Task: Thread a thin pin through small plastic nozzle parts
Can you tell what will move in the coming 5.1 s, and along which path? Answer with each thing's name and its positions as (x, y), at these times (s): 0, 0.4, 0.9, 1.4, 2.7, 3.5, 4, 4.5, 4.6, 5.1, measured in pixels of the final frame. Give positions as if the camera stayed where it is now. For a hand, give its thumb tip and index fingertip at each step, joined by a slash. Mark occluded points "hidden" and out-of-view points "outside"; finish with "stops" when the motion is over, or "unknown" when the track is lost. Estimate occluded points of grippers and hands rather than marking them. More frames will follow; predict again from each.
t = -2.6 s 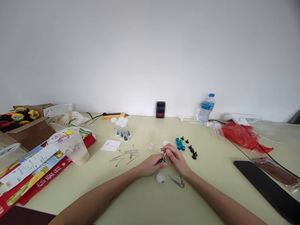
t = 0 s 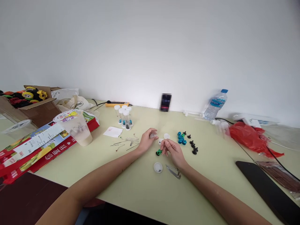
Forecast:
green nozzle with pin: (159, 152) (172, 125) (162, 129) (155, 132) (156, 133) (154, 133) stops
clear plastic tube: (153, 133) (154, 136) (152, 135) (151, 132) (157, 132) (158, 130) (159, 130) stops
right hand: (166, 141)/(162, 147) (188, 117)/(179, 121) (173, 123)/(166, 126) (167, 125)/(160, 128) (174, 125)/(165, 137) (177, 119)/(168, 128) (180, 117)/(171, 130) (179, 118)/(171, 132) stops

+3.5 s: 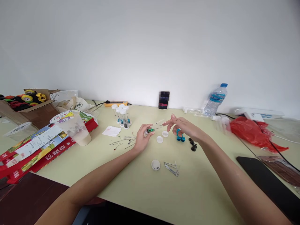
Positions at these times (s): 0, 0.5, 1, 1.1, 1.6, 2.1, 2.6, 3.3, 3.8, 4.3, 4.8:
white tube cap: (165, 134) (165, 134) (165, 134) (165, 134) (165, 134) (165, 134) (165, 134) (165, 134) (165, 133) (171, 122) (168, 122)
right hand: (172, 116)/(164, 125) (175, 113)/(167, 126) (174, 114)/(168, 129) (173, 115)/(168, 130) (174, 117)/(168, 130) (173, 115)/(165, 128) (172, 116)/(164, 128) (171, 114)/(166, 116) (165, 135)/(165, 133) (170, 125)/(168, 118) (168, 127)/(167, 122)

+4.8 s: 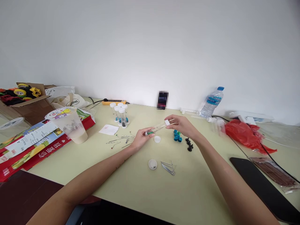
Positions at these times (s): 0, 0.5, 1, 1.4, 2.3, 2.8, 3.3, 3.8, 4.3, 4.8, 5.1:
green nozzle with pin: (150, 133) (149, 132) (150, 133) hidden hidden (152, 139) (141, 132) (132, 126) (131, 125) stops
clear plastic tube: (156, 129) (156, 129) (156, 129) (155, 132) (153, 130) (152, 133) (133, 120) (131, 122) (130, 120) stops
white tube cap: (167, 122) (166, 123) (165, 121) (159, 122) (154, 123) (153, 123) (134, 112) (131, 111) (128, 110) stops
left hand: (155, 135)/(155, 128) (155, 135)/(155, 128) (155, 135)/(155, 129) (157, 137)/(157, 132) (156, 136)/(156, 132) (154, 133)/(152, 121) (137, 121)/(137, 113) (132, 118)/(132, 111) (137, 124)/(141, 120) (154, 146)/(150, 145) (158, 158)/(156, 154)
right hand: (167, 127)/(166, 122) (166, 127)/(165, 122) (164, 126)/(163, 119) (159, 126)/(156, 118) (142, 160)/(141, 152) outside/(130, 224) (131, 224)/(129, 220) outside/(129, 223) outside/(130, 223) stops

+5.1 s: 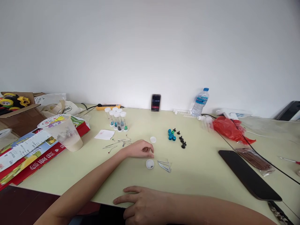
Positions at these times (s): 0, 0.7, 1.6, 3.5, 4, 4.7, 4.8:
left hand: (154, 157)/(152, 154) (153, 143)/(153, 132) (154, 145)/(153, 136) (140, 126)/(162, 144) (152, 146)/(151, 148) (152, 147)/(147, 155) (152, 147)/(147, 154)

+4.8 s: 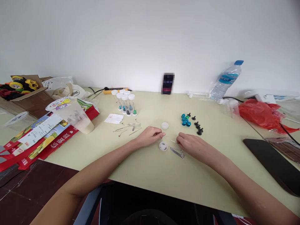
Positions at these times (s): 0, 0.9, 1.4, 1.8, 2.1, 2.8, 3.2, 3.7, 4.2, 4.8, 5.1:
blue nozzle: hidden hidden hidden (189, 125) (187, 126) (168, 135) (167, 136) (166, 137) (165, 137) stops
thin pin with dark head: hidden hidden hidden hidden (141, 117) (160, 126) (165, 130) stops
thin pale pick: (173, 142) hidden hidden hidden hidden hidden hidden hidden hidden hidden (169, 131)
left hand: (165, 133)/(159, 140) (133, 123)/(135, 124) (135, 121)/(136, 122) (135, 120)/(135, 122) (140, 114)/(141, 116) (159, 123)/(158, 124) (165, 128)/(164, 129) (164, 128)/(165, 130) (164, 129)/(165, 130) stops
right hand: (182, 142)/(186, 145) (191, 124)/(190, 128) (201, 121)/(197, 122) (190, 125)/(191, 124) (189, 126)/(191, 127) (170, 137)/(169, 135) (169, 138)/(168, 136) (169, 139)/(167, 137) (169, 138)/(167, 137) (169, 138)/(167, 137) (170, 135)/(168, 133)

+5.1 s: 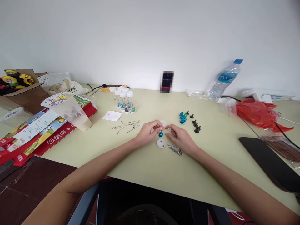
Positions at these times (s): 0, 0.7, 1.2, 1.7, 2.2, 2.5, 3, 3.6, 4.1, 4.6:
thin pale pick: (166, 129) (170, 132) (169, 133) (166, 140) (162, 143) stops
left hand: (162, 128)/(163, 129) (162, 148)/(155, 141) (159, 144)/(160, 141) (158, 145)/(158, 142) (157, 146)/(157, 142) (157, 146)/(157, 142) (157, 147)/(157, 142) (158, 147)/(156, 142) (156, 145)/(156, 140) (155, 144)/(155, 140)
right hand: (168, 133)/(166, 130) (173, 129)/(171, 131) (175, 131)/(175, 134) (171, 139)/(169, 139) (170, 144)/(169, 144) (170, 144)/(169, 144) (171, 143)/(170, 145) (168, 140)/(166, 142) (170, 141)/(165, 142) (171, 141)/(168, 142)

